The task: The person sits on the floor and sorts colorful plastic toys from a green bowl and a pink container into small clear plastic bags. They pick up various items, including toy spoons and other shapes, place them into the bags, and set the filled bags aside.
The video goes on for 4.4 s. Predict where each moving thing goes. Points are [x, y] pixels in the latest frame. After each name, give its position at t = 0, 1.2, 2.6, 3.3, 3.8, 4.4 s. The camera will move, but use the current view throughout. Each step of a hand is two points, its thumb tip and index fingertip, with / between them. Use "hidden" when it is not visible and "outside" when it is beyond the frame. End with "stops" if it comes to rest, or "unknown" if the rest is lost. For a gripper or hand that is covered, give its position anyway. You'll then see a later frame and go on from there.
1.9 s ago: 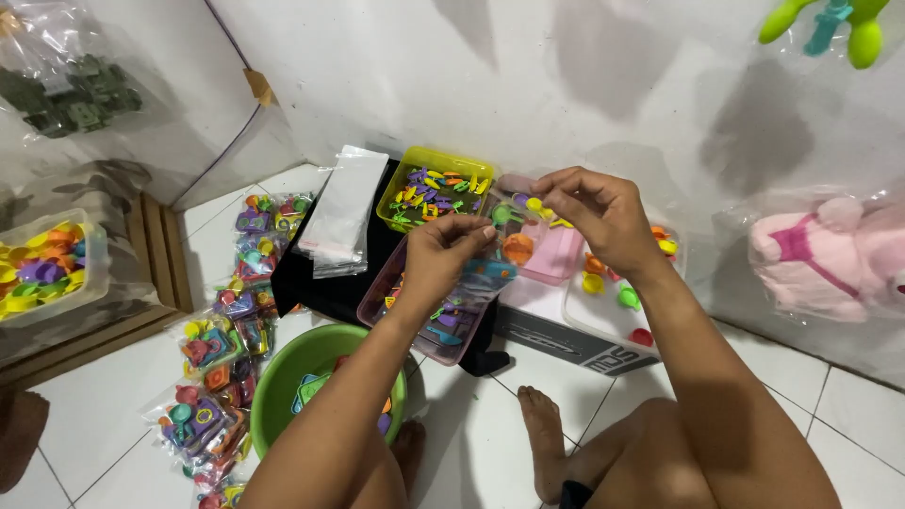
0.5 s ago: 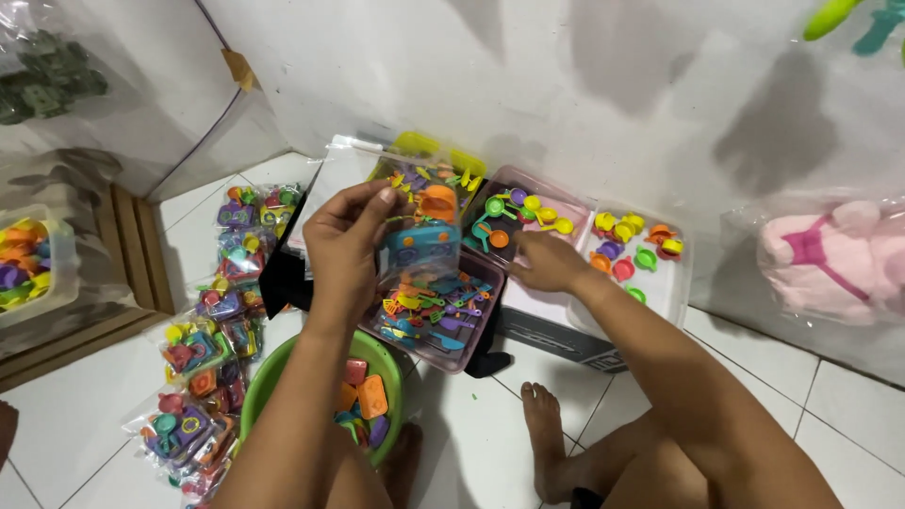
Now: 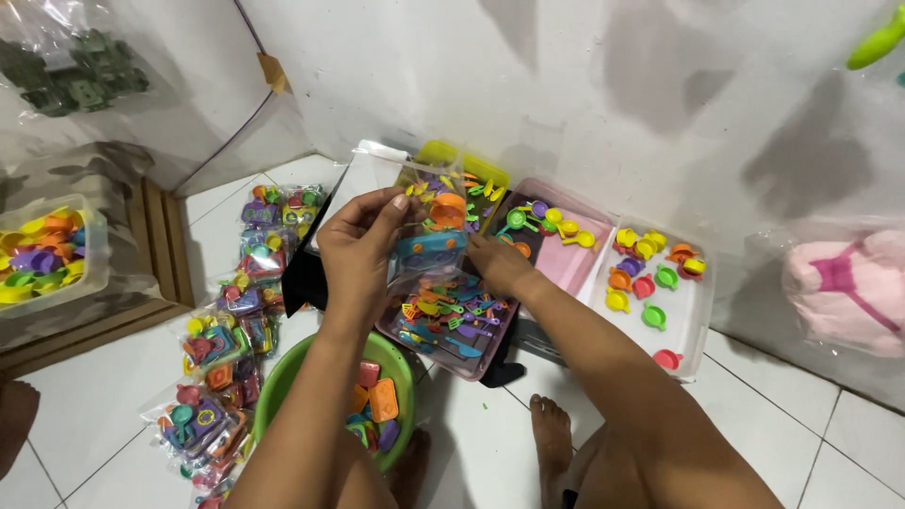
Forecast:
clear plastic bag with toys: [430, 215] [439, 229] [524, 259] [506, 256] [507, 253] [511, 244]
teal toy frying pan: hidden [521, 250] [538, 220] [511, 221] [506, 231] [507, 230]
left hand: [401, 202]/[398, 193] [420, 216]/[416, 205] [516, 230]/[515, 220] [491, 226]/[496, 221] [489, 223]/[489, 219] [495, 221]/[494, 210]
right hand: [485, 282]/[470, 250] [530, 263]/[533, 261] [545, 197]/[551, 197] [530, 229]/[541, 222] [530, 233]/[533, 222] [526, 218]/[527, 205]

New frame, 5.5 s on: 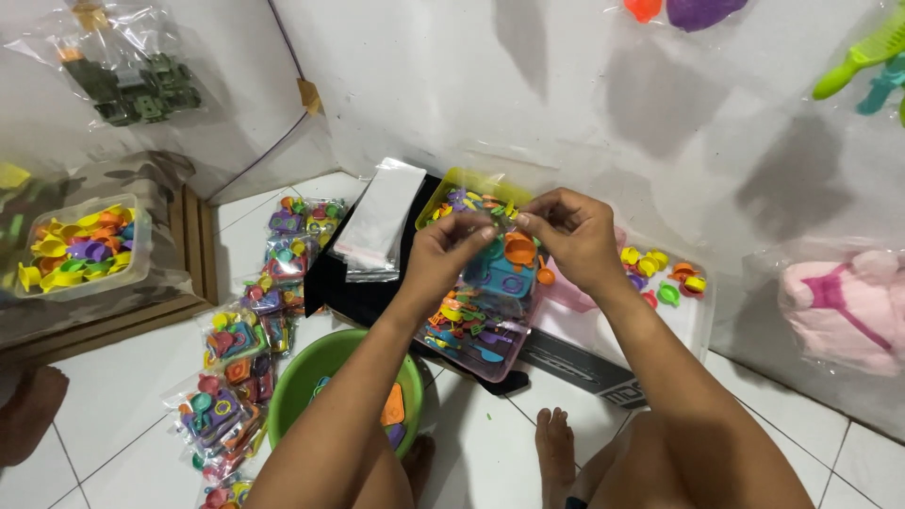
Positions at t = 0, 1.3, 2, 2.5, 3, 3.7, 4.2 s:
clear plastic bag with toys: [505, 230] [494, 228] [493, 220] [491, 221] [508, 212] stops
left hand: [496, 235]/[493, 223] [486, 229]/[478, 220] [486, 228]/[487, 222] [479, 222]/[479, 216] [494, 239]/[491, 238] [489, 247]/[485, 242] [488, 235]/[489, 226]
right hand: [520, 221]/[525, 212] [512, 238]/[517, 225] [512, 230]/[515, 216] [508, 230]/[512, 222] [526, 204]/[525, 205] stops

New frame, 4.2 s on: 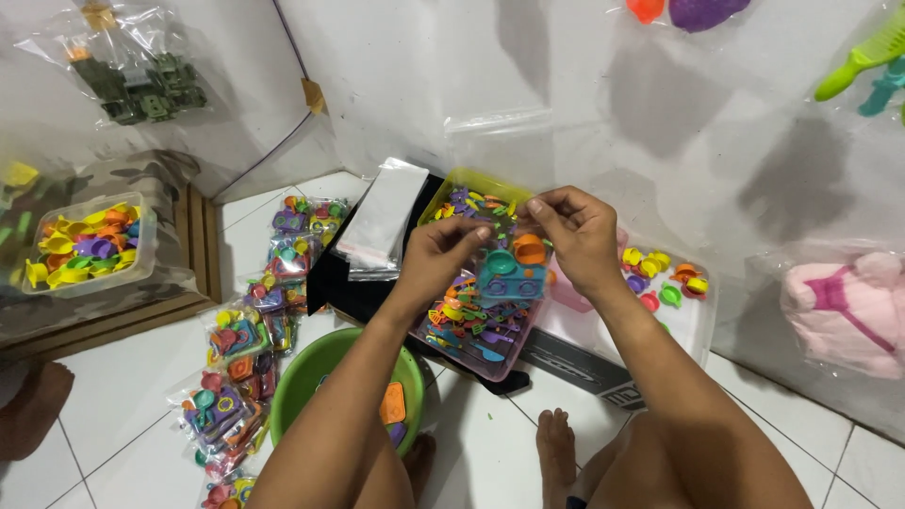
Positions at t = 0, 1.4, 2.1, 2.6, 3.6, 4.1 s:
clear plastic bag with toys: [506, 212] [517, 254] [481, 245] [453, 228] [409, 214] [427, 228]
teal toy frying pan: [498, 264] [499, 289] [456, 281] [431, 276] hidden hidden
left hand: [489, 235]/[490, 226] [510, 242]/[510, 227] [454, 232]/[454, 211] [414, 215]/[417, 207] [389, 203]/[383, 189] [398, 208]/[396, 197]
right hand: [533, 201]/[530, 201] [566, 240]/[566, 199] [584, 258]/[585, 250] [514, 182]/[507, 186] [497, 228]/[492, 226] [512, 198]/[514, 189]

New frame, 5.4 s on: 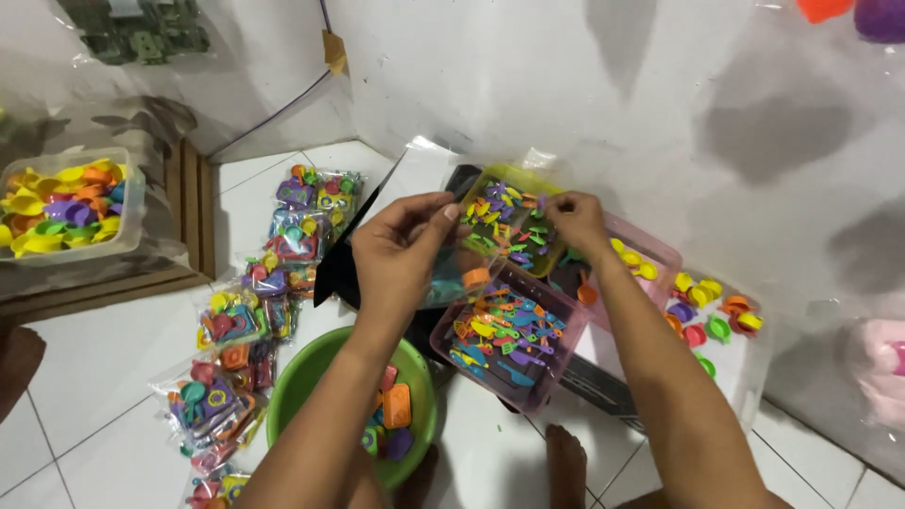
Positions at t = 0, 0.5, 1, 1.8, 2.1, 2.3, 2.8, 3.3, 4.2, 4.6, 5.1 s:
clear plastic bag with toys: [488, 230] [514, 242] [555, 238] [598, 288] [608, 291] [598, 297] [598, 297] [599, 283] [597, 227] [594, 228] [604, 235]
purple toy cutlery: hidden [587, 215] [552, 265] [696, 198] [661, 225] [637, 234] [615, 246] [605, 249] [591, 254] [586, 252] [575, 247]
left hand: [453, 212]/[448, 198] [486, 221]/[482, 209] [538, 222]/[530, 209] [587, 265]/[582, 246] [584, 264]/[582, 245] [587, 264]/[587, 248] [585, 259]/[591, 248] [584, 251]/[587, 240] [574, 321]/[570, 239] [568, 313]/[569, 275] [567, 313]/[567, 277]
right hand: [547, 211]/[547, 208] [601, 209]/[592, 190] [563, 275]/[564, 242] [706, 216]/[707, 206] [690, 224]/[673, 227] [640, 261]/[656, 238] [636, 259]/[640, 246] [638, 253]/[682, 183] [610, 260]/[610, 238] [601, 265]/[611, 244] [596, 265]/[602, 244]

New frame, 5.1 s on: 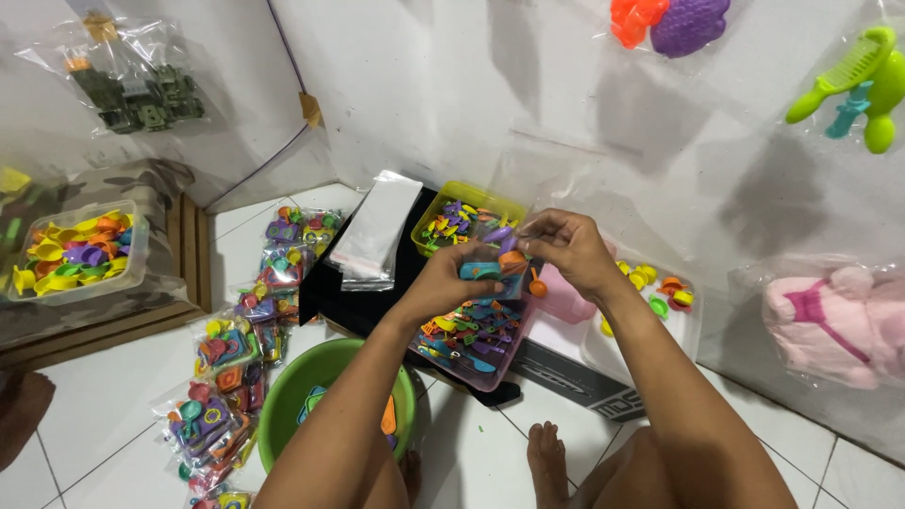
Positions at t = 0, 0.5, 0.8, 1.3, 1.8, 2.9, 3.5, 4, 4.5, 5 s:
clear plastic bag with toys: [520, 223] [512, 227] [519, 224] [523, 234] [515, 221] [392, 205] [389, 202] [451, 260] [510, 254] [502, 230]
purple toy cutlery: [499, 236] [497, 244] [499, 242] [497, 259] [484, 262] hidden hidden hidden hidden hidden
green toy cutlery: hidden hidden hidden hidden hidden hidden hidden [545, 177] [531, 218] [512, 244]
left hand: [499, 293]/[497, 263] [498, 296]/[499, 270] [503, 293]/[502, 269] [504, 299]/[502, 276] [500, 278]/[500, 257] [370, 202]/[369, 194] [370, 198]/[371, 193] [456, 238]/[456, 229] [499, 241]/[497, 232] [484, 220]/[486, 212]
right hand: [518, 249]/[520, 231] [515, 250]/[519, 235] [516, 245]/[520, 235] [507, 255]/[508, 241] [515, 236]/[517, 227] [493, 254]/[495, 252] [487, 223]/[481, 216] [551, 167]/[550, 147] [541, 196]/[529, 194] [574, 163]/[577, 121]

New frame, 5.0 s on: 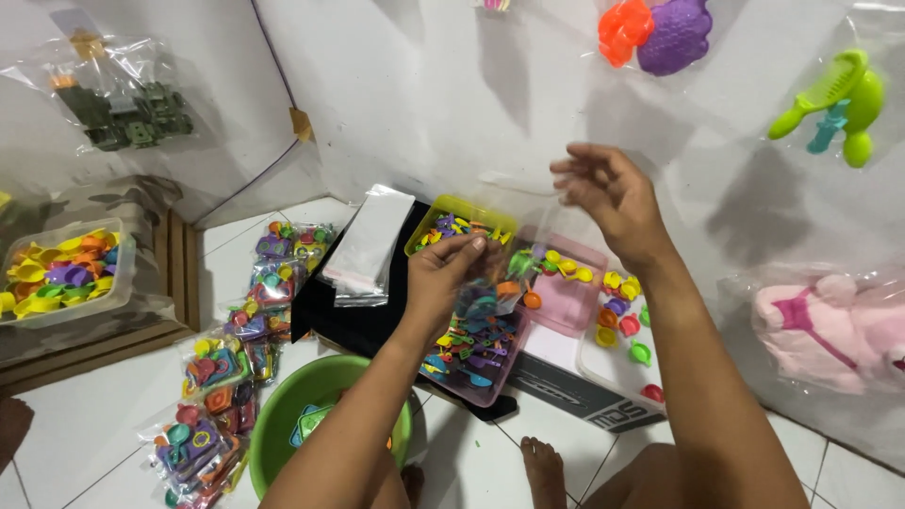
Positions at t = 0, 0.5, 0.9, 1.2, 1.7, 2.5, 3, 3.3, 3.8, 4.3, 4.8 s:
clear plastic bag with toys: [502, 252] [491, 244] [512, 241] [497, 252] [499, 255] [512, 261] [520, 254] [522, 255] [518, 241] [469, 238] [427, 228]
teal toy frying pan: hidden hidden hidden hidden hidden hidden [518, 310] [518, 314] [507, 303] [451, 294] [413, 289]
green toy cutlery: [512, 266] [495, 277] [504, 264] [495, 266] [495, 268] [498, 275] [509, 275] [512, 275] [506, 279] [440, 276] [399, 274]
left hand: [484, 243]/[486, 234] [470, 235]/[472, 227] [503, 299]/[494, 262] [514, 304]/[503, 285] [522, 302]/[507, 294] [518, 307]/[509, 290] [513, 298]/[510, 277] [504, 289]/[505, 281] [491, 256]/[497, 249] [445, 244]/[445, 232] [401, 232]/[402, 222]
right hand: [573, 187]/[575, 145] [514, 285]/[516, 267] [516, 270]/[520, 254] [509, 274]/[513, 260] [513, 275]/[516, 261] [516, 288]/[519, 281] [531, 276]/[531, 267] [527, 281]/[529, 265] [529, 260]/[530, 254] [511, 286]/[512, 278] [455, 356]/[443, 336]

